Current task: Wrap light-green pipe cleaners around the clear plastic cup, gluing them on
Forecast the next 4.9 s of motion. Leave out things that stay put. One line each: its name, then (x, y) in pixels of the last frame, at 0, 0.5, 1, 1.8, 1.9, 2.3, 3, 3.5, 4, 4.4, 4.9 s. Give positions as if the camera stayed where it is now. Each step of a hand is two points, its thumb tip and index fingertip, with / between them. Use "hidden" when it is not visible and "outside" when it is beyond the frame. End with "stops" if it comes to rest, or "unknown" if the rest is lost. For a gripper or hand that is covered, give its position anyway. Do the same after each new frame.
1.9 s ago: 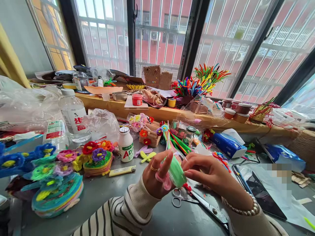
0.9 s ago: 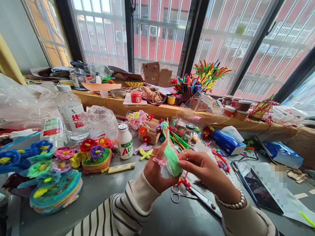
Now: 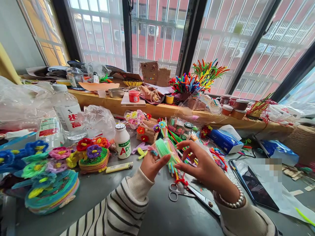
clear plastic cup with light-green wrapping: (165, 150) (164, 150) (168, 160) (167, 155) (166, 155) (159, 149) (156, 144) (155, 141) (157, 145) (160, 143) (161, 148)
light-green pipe cleaner: (166, 150) (175, 147) (184, 142) (189, 150) (182, 183) (174, 164) (167, 148) (179, 152) (182, 150) (182, 149) (172, 148)
pink hot glue gun: hidden (214, 179) (214, 179) (214, 179) (214, 179) (214, 179) (214, 179) (217, 181) (221, 175) (236, 155) (202, 155)
left hand: (170, 155)/(167, 143) (171, 154)/(168, 149) (177, 170)/(171, 145) (170, 164)/(171, 145) (162, 155)/(171, 147) (157, 146)/(163, 141) (152, 143)/(155, 141) (148, 140)/(156, 140) (158, 146)/(157, 136) (154, 143)/(161, 141) (156, 149)/(164, 149)
right hand: (176, 165)/(177, 149) (183, 155)/(187, 160) (208, 140)/(209, 145) (217, 135)/(215, 139) (216, 134)/(215, 139) (184, 155)/(186, 157) (188, 152)/(187, 149) (217, 183)/(224, 182) (220, 181)/(227, 180) (226, 162)/(236, 159) (195, 161)/(207, 157)

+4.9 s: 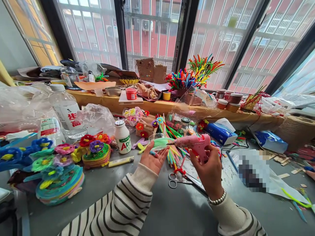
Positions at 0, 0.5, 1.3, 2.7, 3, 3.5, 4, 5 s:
clear plastic cup with light-green wrapping: (159, 142) (164, 146) stops
pink hot glue gun: (196, 144) (198, 144) (199, 148) (197, 146) (198, 147) (199, 147) (200, 147) (203, 148)
left hand: (154, 143)/(162, 143) (158, 145)/(167, 147) (160, 147)/(163, 145) stops
right hand: (191, 152)/(202, 147) (193, 152)/(206, 147) (192, 153)/(202, 151) (194, 155)/(199, 150) (194, 155)/(198, 150) (196, 155)/(200, 150) (198, 156)/(201, 150) (202, 157)/(205, 147)

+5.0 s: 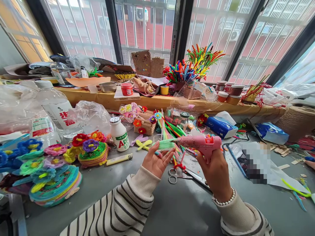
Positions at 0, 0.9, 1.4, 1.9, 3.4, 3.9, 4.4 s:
light-green pipe cleaner: (172, 140) (174, 141) (175, 140) (177, 140) (180, 139) stops
pink hot glue gun: (202, 144) (207, 145) (207, 146) (211, 146) stops
left hand: (159, 143)/(163, 142) (159, 143)/(166, 143) (159, 142)/(166, 143) (158, 142)/(170, 142) stops
right hand: (201, 152)/(205, 142) (203, 153)/(209, 142) (205, 153)/(209, 146) (207, 154)/(209, 152) (209, 155)/(211, 151) stops

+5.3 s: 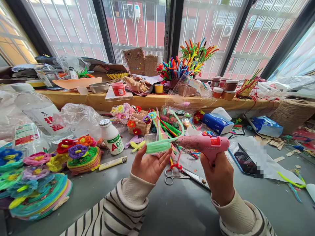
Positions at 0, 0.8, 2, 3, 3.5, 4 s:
clear plastic cup with light-green wrapping: (157, 144) (156, 143) (156, 144) (139, 135) (142, 137) (145, 140)
light-green pipe cleaner: (176, 138) (179, 136) (180, 137) (170, 143) (175, 149) (162, 149)
pink hot glue gun: (207, 145) (207, 144) (206, 145) (210, 146) (213, 161) hidden
left hand: (149, 144)/(164, 142) (146, 143)/(165, 141) (145, 143)/(165, 140) (129, 136)/(147, 132) (133, 138)/(148, 134) (135, 140)/(148, 137)
right hand: (204, 154)/(206, 147) (203, 154)/(206, 151) (203, 154)/(205, 155) (208, 155)/(215, 156) (213, 151)/(219, 151) (159, 156)/(165, 151)

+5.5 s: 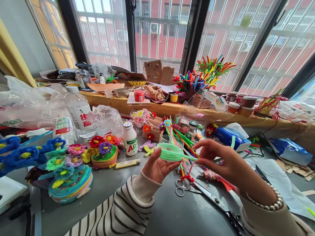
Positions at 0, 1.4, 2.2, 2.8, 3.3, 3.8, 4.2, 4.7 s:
clear plastic cup with light-green wrapping: (170, 151) (171, 152) (169, 152) (170, 155) (169, 159) (166, 175) (168, 177) (168, 174)
light-green pipe cleaner: (187, 157) (178, 154) (179, 153) (179, 156) (179, 162) (177, 184) (179, 185) (180, 181)
left hand: (162, 147)/(174, 147) (160, 148)/(179, 150) (157, 149)/(180, 151) (155, 151)/(180, 153) (154, 155)/(178, 153) (151, 158)/(183, 161) (150, 162)/(185, 163) (149, 161)/(186, 162)
right hand: (196, 161)/(193, 151) (189, 157)/(185, 156) (191, 157)/(189, 157) (192, 160)/(191, 162) (192, 162)/(190, 166) (189, 182)/(187, 190) (186, 181)/(191, 190) (186, 176)/(182, 152)

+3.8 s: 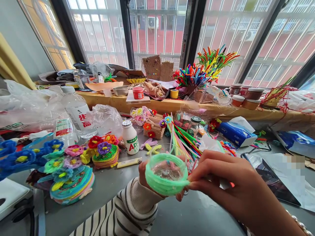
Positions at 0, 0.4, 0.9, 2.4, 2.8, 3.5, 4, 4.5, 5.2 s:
clear plastic cup with light-green wrapping: (167, 174) (168, 177) (169, 174) (172, 147) (171, 147) (173, 154) (174, 156) (174, 162) (178, 162)
light-green pipe cleaner: (178, 184) (180, 186) (181, 181) (177, 152) (175, 151) (177, 155) (178, 157) (180, 161) (183, 161)
left hand: (151, 157)/(185, 159) (149, 161)/(187, 162) (149, 161)/(188, 160) (178, 159)/(169, 137) (176, 157)/(167, 139) (184, 169)/(169, 142) (181, 170)/(170, 143) (182, 174)/(172, 145) (181, 171)/(174, 145)
right hand: (191, 183)/(189, 192) (188, 181)/(194, 191) (189, 176)/(184, 150) (180, 158)/(186, 154) (182, 159)/(183, 154) (185, 166)/(188, 162) (185, 169)/(185, 164) (194, 171)/(188, 167) (188, 161)/(182, 168)

